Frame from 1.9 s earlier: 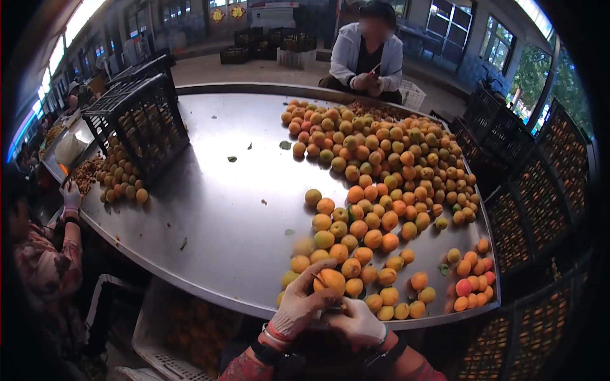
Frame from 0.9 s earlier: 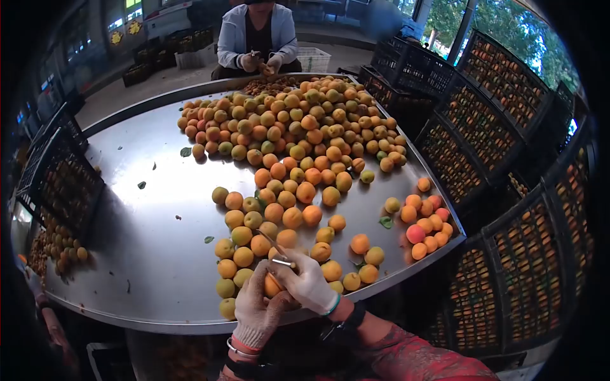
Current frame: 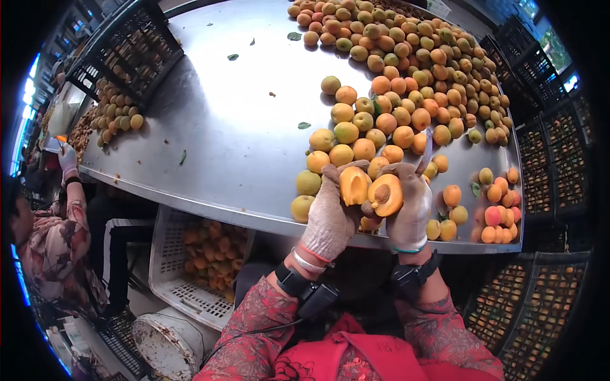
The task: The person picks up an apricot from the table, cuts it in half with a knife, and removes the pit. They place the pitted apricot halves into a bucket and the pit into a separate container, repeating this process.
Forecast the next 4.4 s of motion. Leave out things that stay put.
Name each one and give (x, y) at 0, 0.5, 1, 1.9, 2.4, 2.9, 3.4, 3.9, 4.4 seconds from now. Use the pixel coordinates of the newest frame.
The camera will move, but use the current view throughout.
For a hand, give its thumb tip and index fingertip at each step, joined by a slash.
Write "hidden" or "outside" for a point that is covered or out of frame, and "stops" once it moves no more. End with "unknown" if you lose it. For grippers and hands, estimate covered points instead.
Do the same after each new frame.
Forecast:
red-handled curved knife: (423, 164) (430, 163) (428, 168) (464, 191) (451, 165) (459, 179) (441, 170) (426, 168) (441, 184)
yellow-orange apricot: (370, 190) (393, 192) (380, 195) (380, 208) (383, 217) (385, 215) (382, 219) (371, 200) (342, 186)
left hand: (330, 165)/(362, 162) (345, 184)/(356, 171) (382, 201)/(380, 176) (391, 216)/(380, 182) (394, 224)/(389, 192) (397, 225)/(391, 190) (375, 201)/(384, 191) (360, 184)/(370, 167) (339, 172)/(333, 151)
right hand: (397, 173)/(390, 167) (406, 174)/(402, 165) (410, 162)/(403, 163) (437, 179)/(440, 165) (446, 151)/(432, 158) (451, 159)/(434, 170) (436, 154)/(428, 171) (406, 171)/(397, 165) (424, 184)/(434, 175)

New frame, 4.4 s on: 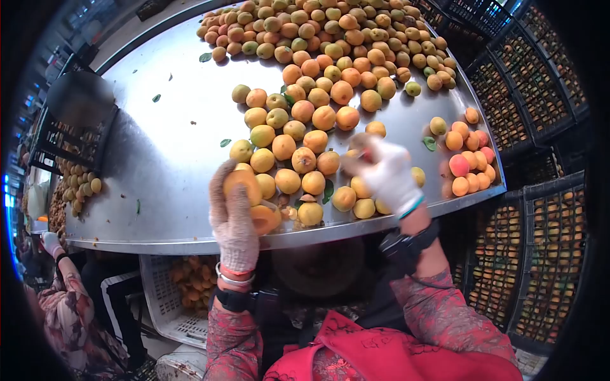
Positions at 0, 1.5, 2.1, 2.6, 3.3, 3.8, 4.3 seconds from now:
red-handled curved knife: (366, 155) (327, 173) (317, 185) (331, 173) (295, 203) (289, 206) (287, 215)
orange apricot: hidden (291, 189) (286, 205) (293, 211) (284, 207) (278, 212) (256, 204)
left hand: (237, 184)/(232, 164) (275, 189)/(289, 169) (280, 207)/(288, 183) (279, 203)/(295, 193) (260, 196)/(281, 192) (264, 203)/(271, 201) (208, 193)/(254, 187)
right hand: (344, 162)/(355, 148) (323, 192)/(309, 178) (291, 218)/(293, 193) (306, 195)/(302, 202) (289, 219)/(285, 181) (278, 221)/(278, 195) (279, 232)/(282, 211)

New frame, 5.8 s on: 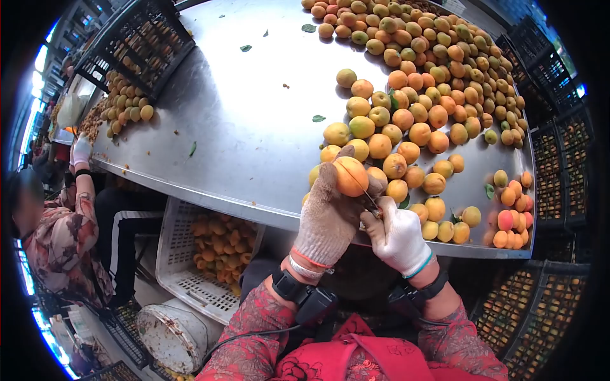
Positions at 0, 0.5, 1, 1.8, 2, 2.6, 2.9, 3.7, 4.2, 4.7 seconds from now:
red-handled curved knife: (374, 204) (371, 204) (379, 201) (374, 205) (372, 206) (389, 208) (390, 211) (382, 209) (397, 204) (396, 213)
orange apricot: (350, 177) (352, 178) (362, 178) (354, 179) (351, 181) (375, 185) (373, 189) (375, 200) (381, 189) (375, 187)
left hand: (315, 164)/(362, 159) (317, 164)/(355, 156) (349, 171)/(357, 152) (322, 166)/(375, 165) (327, 165)/(371, 166) (382, 194)/(376, 164) (383, 193)/(375, 170) (387, 211)/(384, 185) (376, 211)/(377, 176) (344, 169)/(367, 151)
right hand: (362, 216)/(375, 207) (359, 216)/(373, 207) (364, 214)/(375, 202) (362, 215)/(372, 205) (361, 219)/(369, 214) (378, 215)/(389, 193) (378, 219)/(389, 188) (370, 227)/(375, 186) (376, 215)/(378, 182) (381, 211)/(395, 175)

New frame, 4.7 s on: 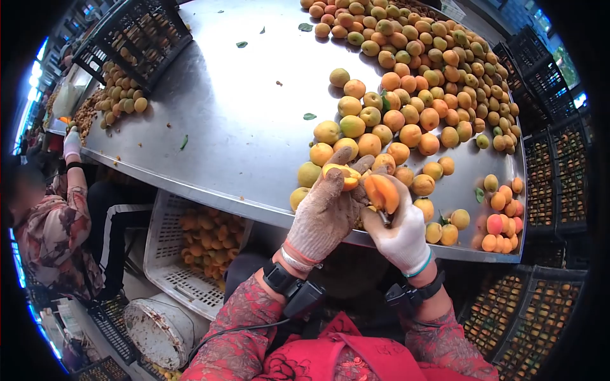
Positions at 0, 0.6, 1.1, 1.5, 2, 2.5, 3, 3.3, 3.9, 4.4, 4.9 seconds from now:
red-handled curved knife: (383, 212) (425, 196) (481, 194) (478, 202) (459, 190) (433, 188) (450, 201) (458, 207) (470, 216) (443, 204) (443, 213)
orange apricot: (362, 186) (362, 190) (383, 194) (388, 203) (383, 209) (389, 212) (388, 223) (369, 211) (197, 239) hidden hidden
yellow-green apricot: (460, 219) (460, 219) (460, 219) (460, 219) (460, 219) (460, 219) (460, 219) (460, 219) (460, 219) (435, 207) (435, 205)
left hand: (332, 166)/(355, 150) (340, 166)/(363, 154) (385, 191)/(385, 163) (397, 218)/(392, 177) (392, 225)/(389, 188) (395, 228)/(400, 195) (387, 200)/(393, 196) (365, 194)/(368, 186) (181, 221)/(181, 213) (363, 161)/(365, 148) (385, 166)/(388, 157)
right hand: (367, 210)/(382, 175) (402, 199)/(408, 171) (500, 171)/(487, 154) (489, 187)/(490, 156) (472, 166)/(464, 153) (450, 157)/(440, 159) (402, 206)/(406, 181) (410, 197)/(420, 192) (462, 219)/(469, 218) (435, 220)/(444, 205) (437, 230)/(445, 195)

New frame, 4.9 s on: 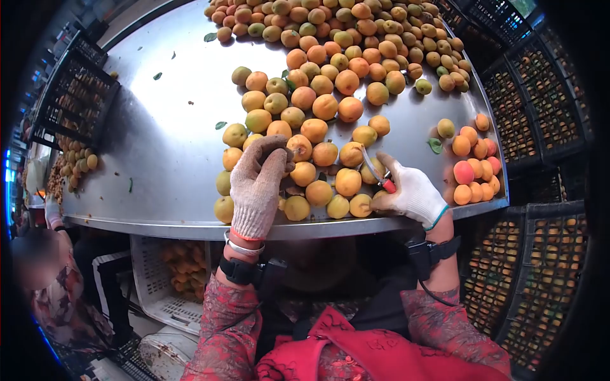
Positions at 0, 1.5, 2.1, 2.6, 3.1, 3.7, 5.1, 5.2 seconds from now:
red-handled curved knife: (383, 179) (319, 160) (308, 155) (280, 178) (279, 187) (273, 188) (295, 166) (304, 165)
green-tinged orange apricot: hidden (273, 176) (267, 173) (273, 184) (275, 186) (271, 190) (259, 171) (246, 165)
left hand: (280, 153)/(284, 141) (283, 184)/(273, 151) (281, 186)/(268, 153) (278, 194)/(267, 163) (278, 199)/(268, 165) (275, 200)/(267, 177) (262, 187)/(267, 147) (243, 175)/(254, 141)
right hand: (378, 201)/(383, 158) (296, 171)/(306, 136) (296, 158)/(298, 137) (270, 192)/(272, 158) (265, 201)/(272, 158) (263, 201)/(268, 171) (309, 147)/(266, 165) (308, 153)/(277, 165)

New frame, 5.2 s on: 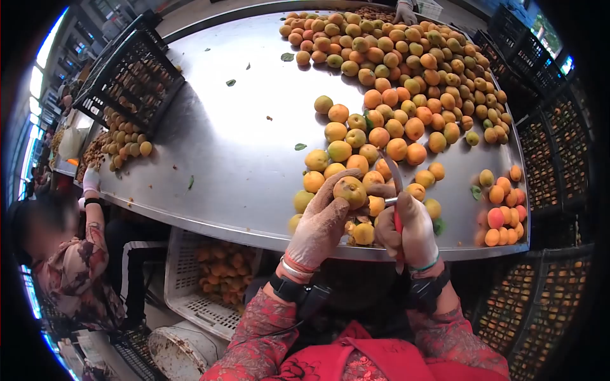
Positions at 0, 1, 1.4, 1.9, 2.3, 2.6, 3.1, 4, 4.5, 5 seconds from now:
red-handled curved knife: (397, 200) (368, 211) (366, 212) (367, 208) (362, 208) (360, 208) (365, 209) (357, 212) (358, 213) (363, 211)
green-tinged orange apricot: (350, 192) (343, 188) (338, 191) (338, 188) (333, 186) (341, 189) (350, 190) (340, 191) (332, 187) (346, 191)
left hand: (349, 201)/(356, 173) (332, 186)/(351, 172) (332, 190)/(345, 176) (338, 191)/(341, 174) (330, 189)/(339, 174) (328, 188)/(349, 175) (348, 190)/(354, 170) (322, 186)/(350, 179) (334, 194)/(330, 170) (322, 181)/(355, 172)
right hand: (409, 193)/(369, 196) (354, 222)/(358, 207) (353, 221)/(355, 205) (355, 219)/(356, 208) (348, 218)/(350, 203) (345, 220)/(351, 201) (352, 217)/(361, 209) (349, 223)/(359, 213) (348, 221)/(353, 210) (351, 219)/(366, 211)

